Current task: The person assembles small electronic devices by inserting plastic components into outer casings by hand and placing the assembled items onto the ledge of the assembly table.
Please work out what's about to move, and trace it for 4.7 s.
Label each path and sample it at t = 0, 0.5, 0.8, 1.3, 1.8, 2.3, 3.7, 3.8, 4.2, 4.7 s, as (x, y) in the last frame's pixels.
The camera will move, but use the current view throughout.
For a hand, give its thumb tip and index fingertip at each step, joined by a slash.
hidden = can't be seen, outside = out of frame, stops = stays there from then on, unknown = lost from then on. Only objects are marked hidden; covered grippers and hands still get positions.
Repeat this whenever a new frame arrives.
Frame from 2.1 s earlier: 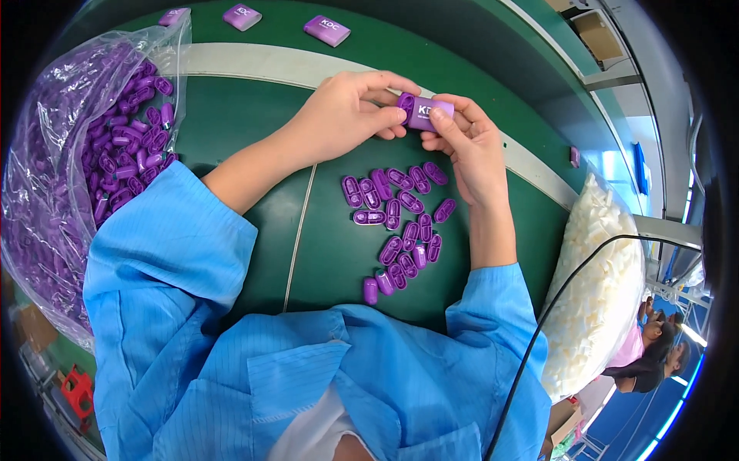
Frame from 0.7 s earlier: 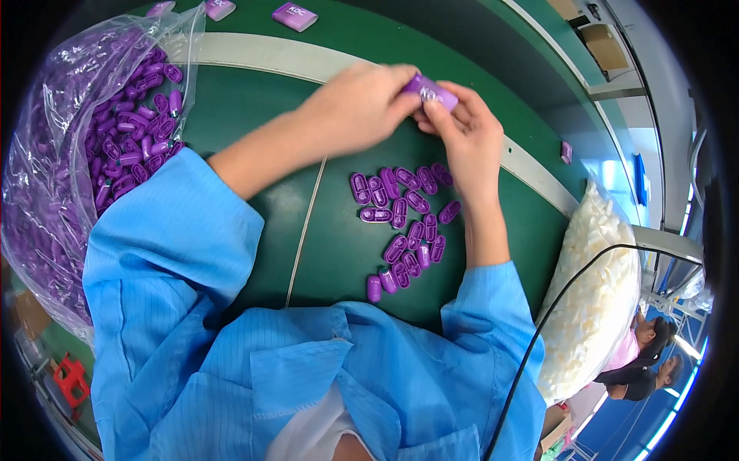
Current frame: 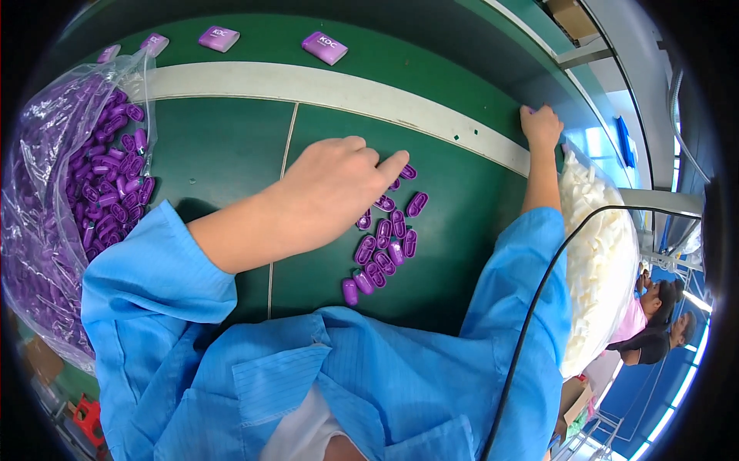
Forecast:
purple KDC casing: (531, 112) (407, 102) (372, 110) (369, 112) (356, 111) (332, 44) (256, 44) stops
purple KDC casing: hidden (540, 141) (540, 141) (540, 141) (540, 141) (540, 141) (434, 132) (413, 134) (402, 99) (373, 116)
purple oval plastic insert: (363, 143) (359, 106) (359, 99) (358, 104) hidden hidden hidden hidden hidden hidden
purple oval plastic insert: (390, 175) (390, 175) (390, 175) (390, 175) (390, 175) (390, 175) (400, 134) (373, 128) (365, 126) (354, 104)
left hand: (362, 185)/(398, 154) (361, 117)/(371, 99) (358, 111)/(362, 96) (363, 121)/(363, 95) (358, 120)/(360, 84) (340, 53)/(344, 37) (387, 139)/(384, 128) (363, 126)/(363, 114) (366, 128)/(359, 114) (352, 109)/(363, 86)
right hand: (525, 105)/(542, 103) (423, 98)/(410, 93) (386, 114)/(377, 104) (383, 119)/(378, 103) (377, 115)/(380, 96) (467, 84)/(459, 80) (440, 129)/(437, 121) (425, 130)/(420, 122) (424, 99)/(417, 94) (387, 118)/(385, 108)

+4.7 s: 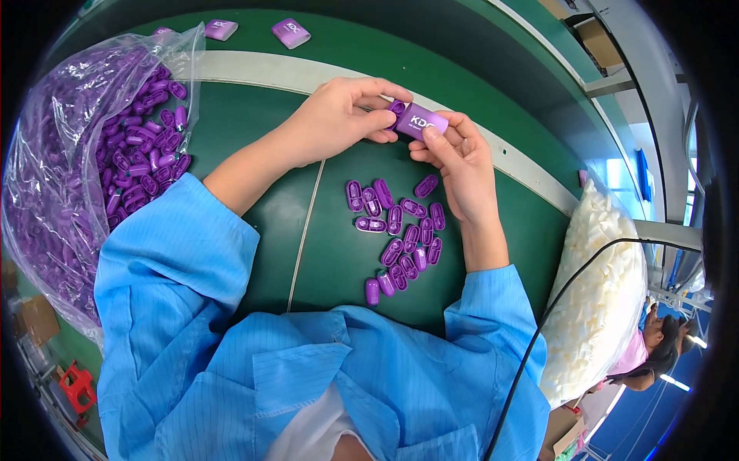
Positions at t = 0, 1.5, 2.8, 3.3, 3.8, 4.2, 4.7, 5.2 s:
purple KDC casing: (423, 123) (407, 134) (366, 47) (207, 33) stops
purple KDC casing: (582, 179) (582, 179) (582, 179) (517, 148) (434, 122) (414, 124) (403, 126) (402, 123)
purple oval plastic insert: (353, 195) (353, 195) (353, 195) (352, 196) (392, 118) (390, 111) (389, 121) hidden
left hand: (396, 115)/(407, 96) (400, 150)/(402, 113) (363, 37)/(350, 22) (350, 203)/(408, 156) (393, 125)/(405, 105) (389, 128)/(391, 114) (388, 142)/(391, 107) (383, 147)/(388, 102)
right hand: (428, 129)/(426, 119) (416, 146)/(419, 126) (472, 117)/(477, 106) (555, 137)/(571, 137) (453, 116)/(438, 112) (418, 129)/(411, 115) (411, 139)/(411, 118) (410, 133)/(415, 115)

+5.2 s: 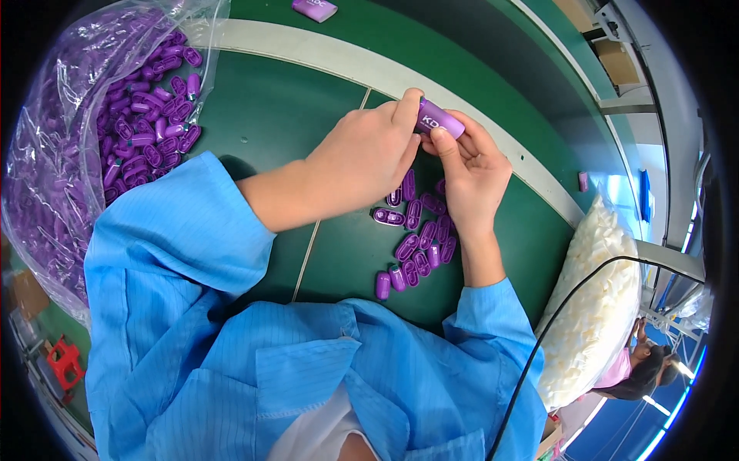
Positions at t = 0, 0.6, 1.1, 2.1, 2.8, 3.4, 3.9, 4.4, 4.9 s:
purple KDC casing: (440, 120) (388, 27) (336, 5) stops
purple KDC casing: (582, 181) (582, 181) (582, 181) (582, 181) (582, 181) (582, 181) (582, 181) (537, 121) (464, 89)
handful of purple plastic inserts: hidden hidden (170, 42) (392, 166) (391, 171) (399, 180) stops
purple oval plastic insert: hidden hidden hidden hidden hidden (405, 111) (405, 111) (396, 111) (384, 60)
left hand: (408, 140)/(418, 96) (391, 27)/(370, 9) (174, 35)/(162, 12) (409, 193)/(417, 136) (413, 122)/(395, 91) unknown
right hand: (437, 129)/(442, 112) (474, 100)/(474, 89) (469, 95)/(463, 85) (475, 103)/(451, 118) (446, 130)/(430, 115) (484, 141)/(460, 134) (474, 137)/(457, 132) (538, 118)/(545, 102) (459, 89)/(456, 80)

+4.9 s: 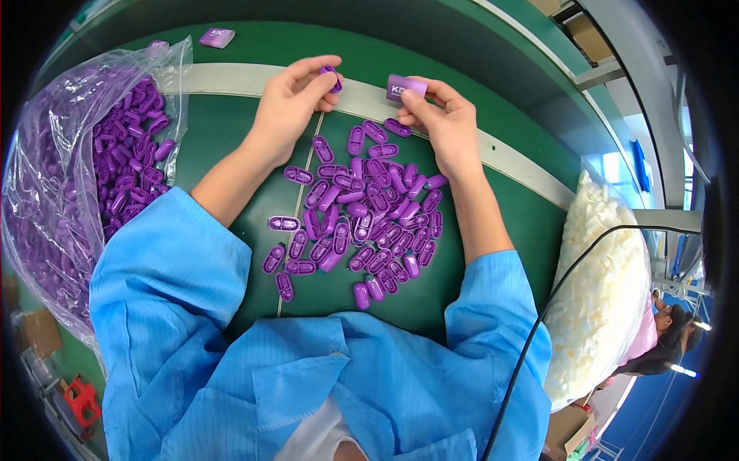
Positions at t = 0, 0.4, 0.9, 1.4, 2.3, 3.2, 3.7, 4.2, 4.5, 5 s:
purple KDC casing: (406, 89) (448, 108) (417, 109) (413, 116) (411, 115) (410, 117) (345, 159) (401, 108) (341, 46) (321, 43)
purple KDC casing: hidden hidden (557, 155) (557, 155) (557, 155) (557, 155) (557, 155) (557, 155) (557, 155) (501, 132)
purple oval plastic insert: (330, 78) (391, 89) (396, 101) (394, 110) hidden hidden hidden hidden hidden hidden
purple oval plastic insert: hidden hidden hidden hidden hidden hidden hidden hidden (352, 159) (355, 140)
left hand: (341, 80)/(350, 64) (394, 99)/(398, 75) (394, 113)/(401, 92) (391, 122)/(397, 106) (379, 133)/(394, 92) (404, 94)/(415, 89) (331, 59)/(388, 118) (393, 106)/(400, 93) (336, 41)/(326, 20) (352, 143)/(366, 133)
right hand: (412, 91)/(410, 84) (448, 111)/(435, 105) (417, 117)/(414, 104) (415, 127)/(413, 116) (413, 125)/(416, 111) (430, 119)/(414, 120) (368, 154)/(351, 155) (419, 108)/(415, 102) (460, 99)/(459, 95) (537, 124)/(546, 116)

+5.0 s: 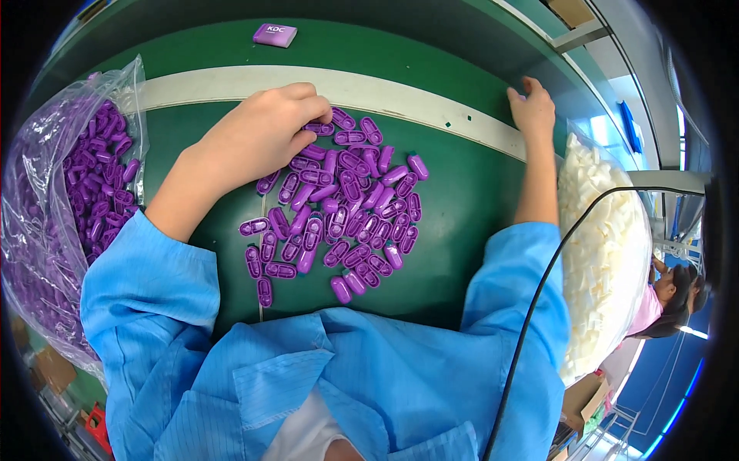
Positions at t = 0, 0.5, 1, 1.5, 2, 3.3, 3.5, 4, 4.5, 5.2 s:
purple KDC casing: (439, 91) (374, 85) (344, 92) (325, 93) (314, 97) (314, 91) (310, 86) (259, 46) (168, 63) (168, 63)
purple KDC casing: hidden hidden hidden (527, 107) (527, 107) (527, 107) (527, 107) (527, 107) (467, 95) (364, 89)
purple oval plastic insert: (319, 128) (337, 113) (345, 87) (351, 92) (353, 87) hidden hidden hidden hidden hidden
purple oval plastic insert: hidden hidden hidden hidden hidden hidden hidden (347, 121) (343, 124) (350, 86)
left hand: (310, 133)/(322, 120) (321, 124)/(338, 105) (329, 100)/(343, 69) (332, 100)/(345, 72) (333, 98)/(345, 71) (329, 125)/(342, 68) (344, 109)/(346, 57) (256, 41)/(247, 29) (338, 125)/(349, 110) (342, 98)/(350, 76)
right hand: (514, 87)/(523, 78) (398, 76)/(382, 79) (366, 98)/(360, 86) (364, 104)/(360, 88) (361, 105)/(361, 87) (363, 95)/(361, 86) (366, 93)/(367, 77) (433, 70)/(425, 71) (511, 76)/(517, 66) (379, 90)/(369, 86)

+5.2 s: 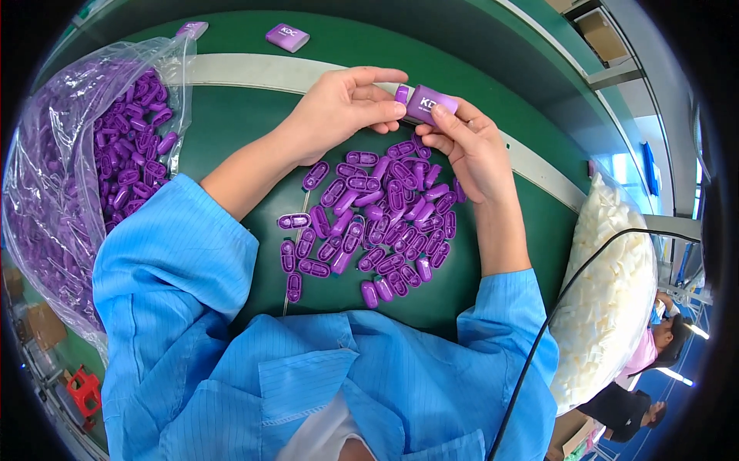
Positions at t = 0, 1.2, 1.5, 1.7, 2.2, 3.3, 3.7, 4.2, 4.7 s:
purple KDC casing: (432, 106) (415, 107) (421, 115) (421, 113) (419, 110) (413, 117) (421, 100) (300, 31) (300, 31)
purple KDC casing: (591, 168) (591, 168) (591, 168) (591, 168) (591, 168) (591, 168) (591, 168) (591, 168) (536, 104)
purple oval plastic insert: hidden hidden hidden hidden hidden hidden hidden (416, 142) (425, 127)
left hand: (401, 109)/(408, 87) (396, 116)/(400, 84) (398, 114)/(405, 103) (398, 111)/(404, 100) (401, 111)/(410, 97) (396, 130)/(401, 93) (394, 101)/(401, 77) (364, 69)/(379, 53) (414, 129)/(438, 115)
right hand: (436, 107)/(424, 101) (420, 114)/(416, 109) (427, 118)/(417, 120) (424, 118)/(419, 118) (425, 120)/(421, 115) (410, 127)/(417, 118) (425, 106)/(435, 88) (491, 91)/(488, 92) (511, 102)/(518, 95)

